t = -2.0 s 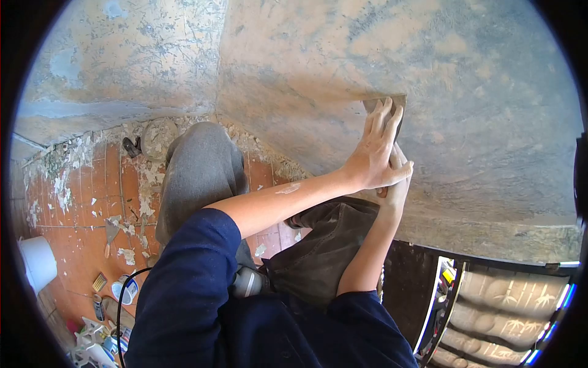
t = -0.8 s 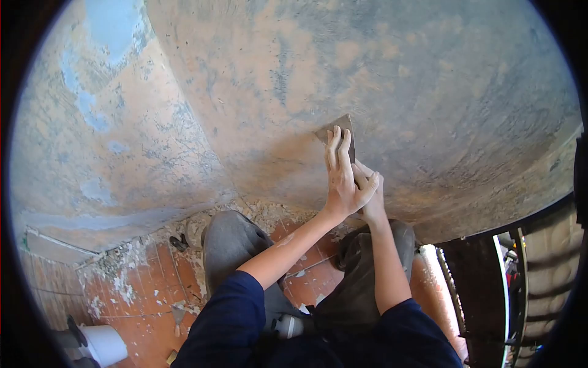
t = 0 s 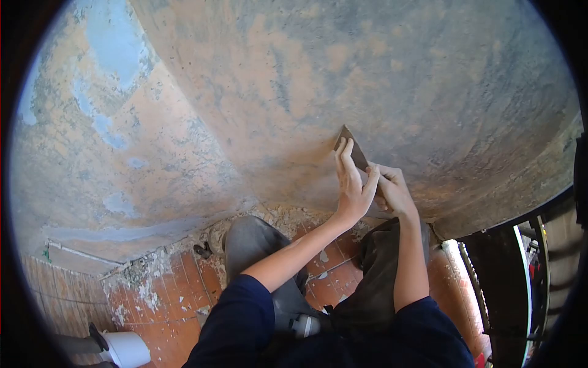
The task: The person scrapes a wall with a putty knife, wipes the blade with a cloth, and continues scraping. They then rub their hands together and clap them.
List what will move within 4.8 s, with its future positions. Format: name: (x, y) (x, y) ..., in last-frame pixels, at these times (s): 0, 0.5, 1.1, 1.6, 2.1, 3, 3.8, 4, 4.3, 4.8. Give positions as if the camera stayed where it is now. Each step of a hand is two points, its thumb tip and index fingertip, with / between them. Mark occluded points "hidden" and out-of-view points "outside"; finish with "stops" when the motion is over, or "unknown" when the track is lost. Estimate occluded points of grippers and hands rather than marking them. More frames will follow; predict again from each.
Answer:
metal putty knife: (356, 154) (326, 164) (342, 164) (343, 155) (342, 152) (342, 155) stops
left hand: (376, 168)/(350, 141) (356, 173)/(326, 160) (369, 184)/(334, 159) (377, 190)/(342, 154) (379, 186)/(337, 148) (370, 187)/(344, 152) (370, 190)/(342, 154) (370, 194)/(344, 155) (374, 193)/(345, 154) (366, 196)/(340, 156)
right hand: (371, 168)/(361, 170) (345, 178)/(344, 179) (354, 179)/(347, 174) (354, 173)/(346, 169) (352, 173)/(346, 167) (344, 187)/(343, 168) (346, 184)/(344, 170) (343, 188)/(342, 174) (343, 185)/(340, 172) (343, 183)/(338, 171)

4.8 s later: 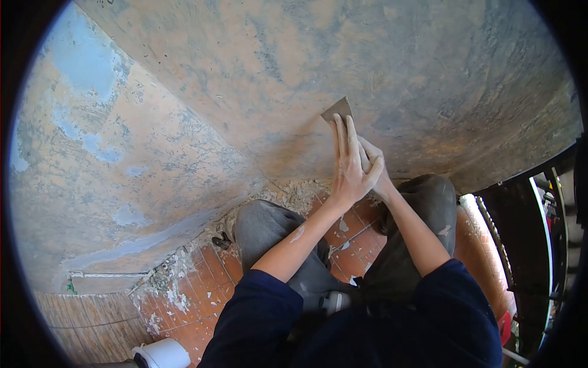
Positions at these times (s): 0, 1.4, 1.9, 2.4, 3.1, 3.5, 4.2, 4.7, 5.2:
metal putty knife: (345, 120) (345, 131) (335, 126) (338, 130) (333, 129) (331, 127) (337, 127) (329, 121) (332, 122)
left hand: (380, 159)/(346, 119) (362, 140)/(335, 123) (355, 137)/(325, 121) (358, 138)/(328, 124) (357, 135)/(326, 120) (356, 134)/(321, 120) (359, 133)/(325, 115) (359, 132)/(316, 116) (361, 133)/(320, 113)
right hand: (353, 147)/(346, 135) (353, 145)/(352, 146) (347, 142)/(340, 130) (346, 144)/(339, 132) (344, 143)/(336, 133) (345, 144)/(341, 142) (349, 145)/(342, 134) stops

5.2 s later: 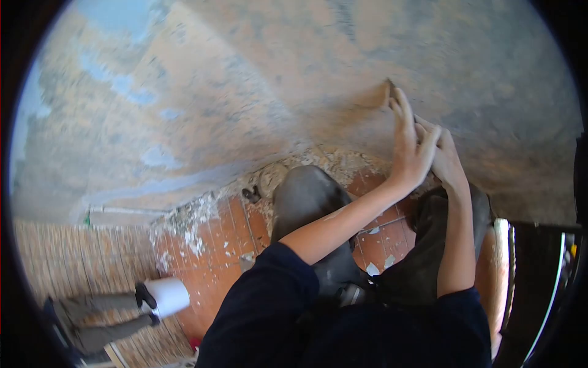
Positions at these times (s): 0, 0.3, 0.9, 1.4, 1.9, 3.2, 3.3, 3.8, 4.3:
metal putty knife: (404, 103) (411, 111) (406, 112) (400, 107) (405, 110) (404, 113) (412, 116) (397, 109) (406, 111)
left hand: (434, 127)/(393, 89) (437, 127)/(396, 89) (426, 123)/(388, 92) (427, 119)/(385, 89) (432, 121)/(387, 88) (430, 125)/(390, 92) (432, 125)/(392, 91) (424, 111)/(376, 88) (434, 123)/(390, 88)
right hand: (418, 129)/(413, 120) (416, 131)/(414, 128) (414, 127)/(410, 128) (409, 123)/(404, 125) (415, 124)/(409, 125) (414, 128)/(410, 130) (420, 128)/(415, 131) (404, 124)/(400, 125) (415, 129)/(411, 134)

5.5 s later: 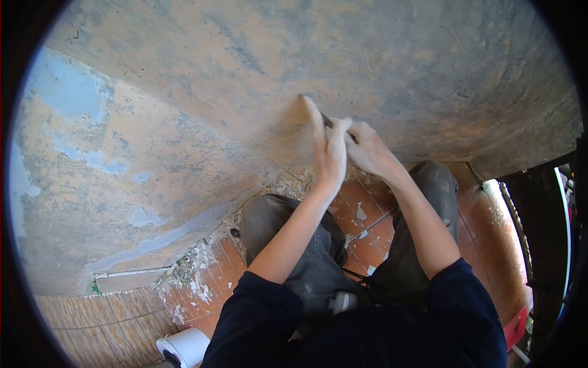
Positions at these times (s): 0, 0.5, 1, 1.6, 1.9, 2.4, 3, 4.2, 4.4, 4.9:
metal putty knife: (325, 119) (337, 116) (321, 116) (312, 118) (317, 118) (318, 115) (316, 117) (317, 119) (311, 118) (309, 118)
left hand: (345, 118)/(306, 100) (352, 125)/(316, 100) (342, 124)/(306, 106) (335, 119)/(297, 107) (326, 119)/(299, 104) (328, 118)/(303, 101) (326, 116)/(304, 101) stops
right hand: (341, 134)/(339, 136) (355, 132)/(345, 130) (332, 128)/(330, 127) (325, 130)/(323, 126) (331, 129)/(328, 130) (335, 129)/(329, 129) (333, 129)/(327, 131) (330, 130)/(324, 129) (328, 129)/(324, 131) (332, 131)/(325, 137)

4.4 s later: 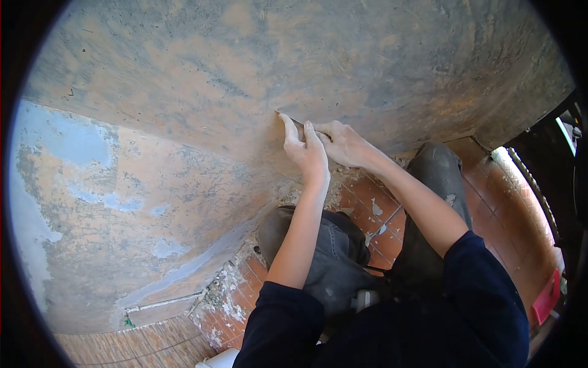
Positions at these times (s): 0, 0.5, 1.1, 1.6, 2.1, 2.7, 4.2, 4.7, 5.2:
left hand: (309, 123)/(286, 113) (310, 123)/(285, 114) (310, 125)/(286, 115) (303, 127)/(279, 118) (320, 125)/(294, 114) (305, 126)/(281, 118) (359, 174)/(355, 169) (366, 174)/(358, 165) (363, 174)/(360, 172)
right hand: (318, 134)/(315, 137) (321, 135)/(317, 142) (315, 133)/(314, 139) (316, 137)/(311, 141) (319, 134)/(320, 139) (310, 137)/(311, 142) (368, 171)/(370, 165) stops

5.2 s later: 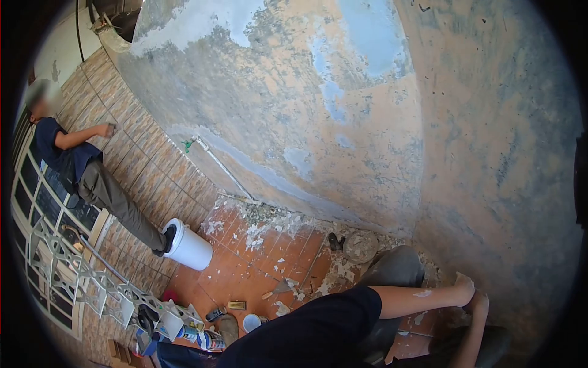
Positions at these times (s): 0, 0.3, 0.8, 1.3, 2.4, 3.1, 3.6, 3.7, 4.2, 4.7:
metal putty knife: hidden hidden (486, 278) (500, 252) (495, 245) (491, 241) (493, 241) (494, 241) (492, 239) (490, 237)
left hand: (463, 297)/(462, 293) (459, 306)/(464, 292) (476, 284)/(468, 279) (503, 260)/(502, 228) (503, 260)/(493, 230) (494, 245)/(489, 224) (495, 244)/(490, 224) (496, 245)/(491, 224) (494, 241)/(488, 221) (491, 243)/(487, 223)
right hand: (462, 301)/(468, 296) (464, 300)/(467, 298) (485, 282)/(488, 274) (501, 263)/(492, 262) (490, 258)/(492, 251) (490, 259)/(490, 251) (491, 259)/(489, 253) (492, 260)/(491, 253) (491, 256)/(486, 252) (487, 253)/(484, 249)

